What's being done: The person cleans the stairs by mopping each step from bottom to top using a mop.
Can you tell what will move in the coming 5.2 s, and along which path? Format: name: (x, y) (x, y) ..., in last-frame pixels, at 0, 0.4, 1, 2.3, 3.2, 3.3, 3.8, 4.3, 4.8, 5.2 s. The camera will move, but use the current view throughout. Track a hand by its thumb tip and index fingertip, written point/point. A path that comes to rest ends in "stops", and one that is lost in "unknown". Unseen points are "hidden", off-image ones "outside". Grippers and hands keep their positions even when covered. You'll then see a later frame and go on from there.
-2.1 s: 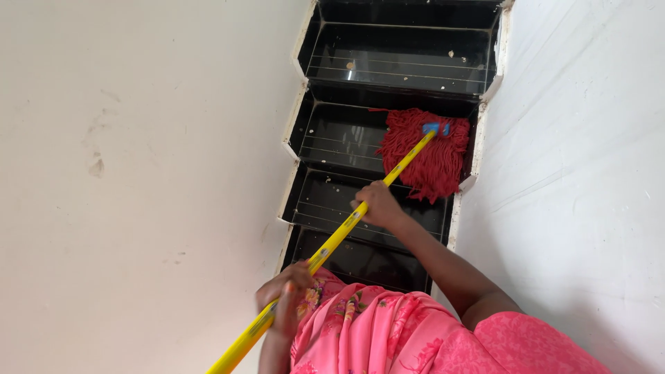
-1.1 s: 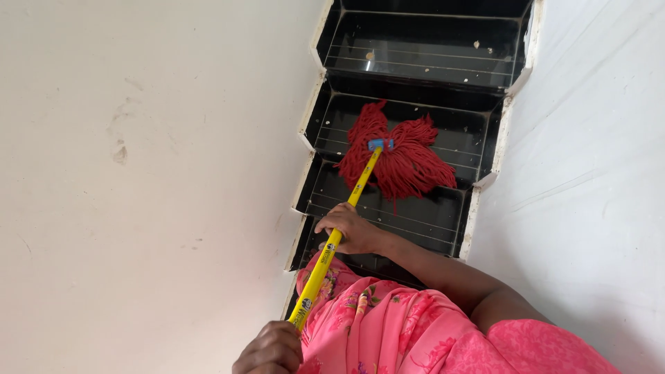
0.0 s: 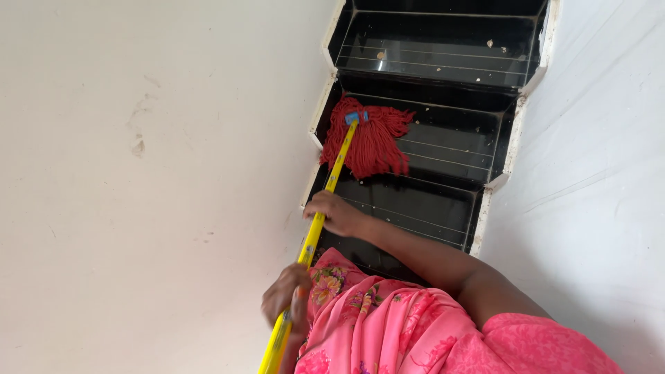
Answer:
red string mop with yellow handle: (331, 184) (329, 201) (331, 169) (334, 201) (365, 177) (370, 172) (374, 204) (394, 193) (408, 187) (390, 201)
left hand: (301, 285)/(307, 293) (304, 332)/(301, 339) (306, 261)/(310, 271) (292, 342)/(294, 343) (297, 288)/(307, 287) (313, 269)/(319, 274) (264, 308)/(277, 320) (298, 277)/(301, 291) (308, 255)/(315, 272) (297, 307)/(300, 315)
right hand: (316, 219)/(309, 217) (309, 244)/(306, 241) (316, 206)/(310, 206) (307, 245)/(318, 242) (328, 209)/(344, 209) (336, 202)/(351, 203) (327, 233)/(346, 237) (355, 226)/(359, 223) (361, 207)/(376, 212) (342, 228)/(361, 233)

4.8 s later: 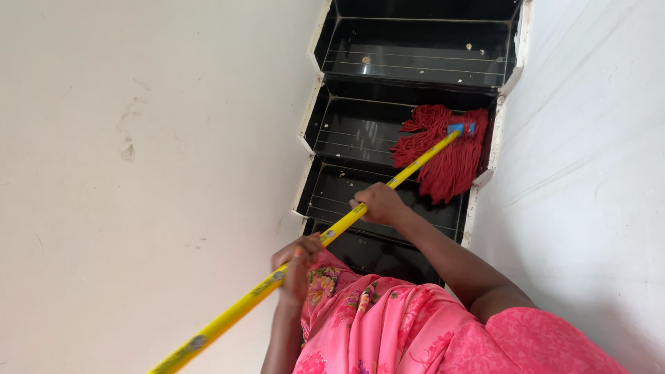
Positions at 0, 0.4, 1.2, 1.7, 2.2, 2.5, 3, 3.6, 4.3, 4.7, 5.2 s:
red string mop with yellow handle: (397, 181) (379, 194) (358, 203) (350, 172) (327, 198) (325, 165) (315, 199) (328, 188) (344, 182) (366, 184) (382, 194)
left hand: (301, 249)/(309, 267) (293, 300)/(296, 309) (286, 329)/(293, 339) (293, 268)/(299, 281) (286, 327)/(295, 334) (306, 257)/(309, 266) (274, 321)/(283, 328) (294, 299)/(297, 308) (285, 286)/(293, 297) (298, 287)/(306, 298) (266, 285)/(281, 302)
right hand: (351, 204)/(366, 207) (334, 224)/(353, 228) (315, 238)/(338, 240) (315, 204)/(331, 206) (299, 243)/(307, 241) (302, 204)/(309, 203) (285, 248)/(299, 241) (303, 226)/(316, 225) (314, 215)/(330, 215) (328, 214)/(346, 218) (332, 222)/(351, 227)

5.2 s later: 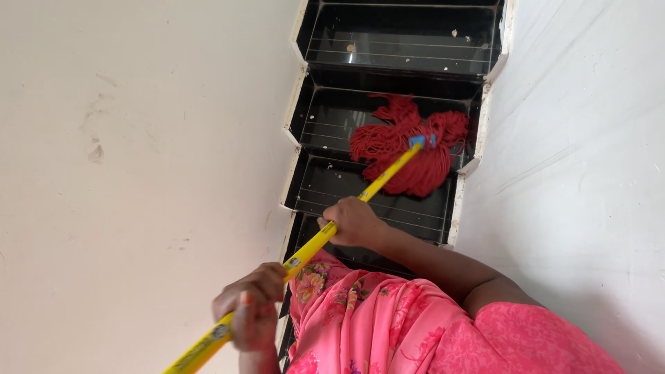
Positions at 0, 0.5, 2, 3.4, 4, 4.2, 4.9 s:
red string mop with yellow handle: (369, 193) (393, 164) (340, 163) (276, 204) (278, 214) (282, 185) (313, 203)
left hand: (251, 293)/(268, 308) (313, 242)/(319, 257) (296, 261)/(301, 271) (183, 338)/(205, 348) (231, 355)/(241, 343) (253, 272)/(264, 277) (255, 294)/(270, 306)
right hand: (321, 222)/(340, 226) (352, 189)/(368, 193) (310, 193)/(327, 196) (252, 246)/(257, 241) (255, 255)/(262, 248) (265, 228)/(271, 222) (288, 240)/(297, 236)

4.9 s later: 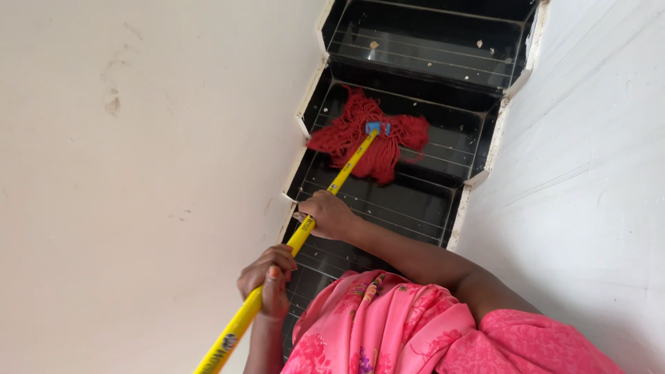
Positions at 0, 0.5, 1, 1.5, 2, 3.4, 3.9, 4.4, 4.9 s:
red string mop with yellow handle: (336, 185) (359, 159) (402, 157) (385, 190) (409, 165) (328, 167) (316, 159) (340, 182) (361, 165)
left hand: (276, 265)/(285, 279) (311, 228)/(316, 242) (327, 204)/(327, 223) (273, 225)/(279, 248) (338, 222)/(341, 237) (307, 247)/(309, 253) (285, 231)/(290, 240) (287, 261)/(292, 274) (304, 231)/(309, 246)
right hand: (301, 220)/(310, 218) (324, 188)/(335, 190) (354, 180)/(362, 183) (325, 206)/(337, 210) (362, 186)/(373, 191) (299, 211)/(306, 209) (293, 197)/(294, 193) (306, 212)/(308, 211) (327, 191)/(332, 191)

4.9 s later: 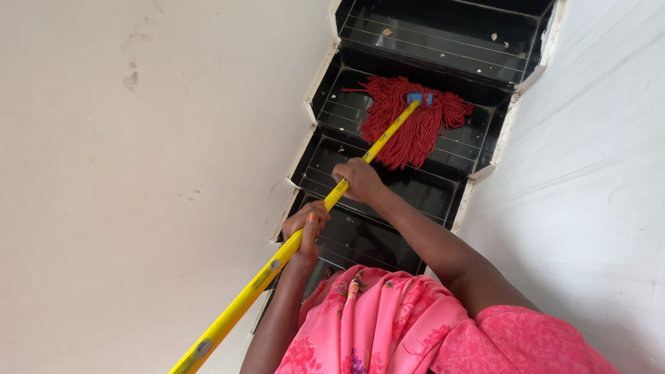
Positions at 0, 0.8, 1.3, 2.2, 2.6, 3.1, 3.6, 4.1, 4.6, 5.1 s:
red string mop with yellow handle: (371, 154) (401, 169) (419, 157) (390, 155) (359, 166) (337, 156) (333, 138) (345, 176) (362, 156) (390, 165)
left hand: (313, 217)/(316, 233) (321, 216)/(320, 238) (349, 203)/(349, 223) (340, 220)/(343, 232) (335, 252)/(331, 261) (313, 231)/(314, 239) (305, 203)/(309, 214) (307, 264)/(306, 272) (318, 223)/(321, 237) (325, 221)/(328, 238)
right hand: (334, 180)/(339, 180) (354, 192)/(358, 191) (371, 173)/(376, 175) (345, 178)/(352, 180) (316, 200)/(321, 199) (300, 194)/(311, 192) (299, 173)/(309, 171) (308, 213)/(317, 211) (325, 183)/(338, 185) (342, 186)/(358, 191)

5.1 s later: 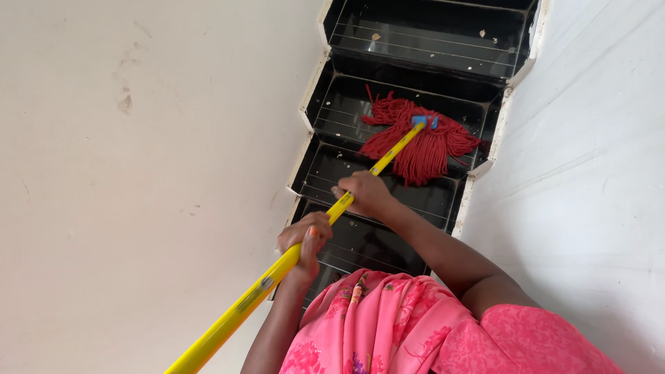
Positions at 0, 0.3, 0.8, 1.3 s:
red string mop with yellow handle: (378, 167) (392, 163) (403, 167) (382, 182)
left hand: (314, 228)/(320, 244) (331, 224)/(334, 241) (324, 211)/(330, 232) (294, 236)/(296, 261)
right hand: (335, 191)/(352, 195) (351, 186)/(365, 191) (355, 184)/(369, 191) (333, 201)/(349, 207)

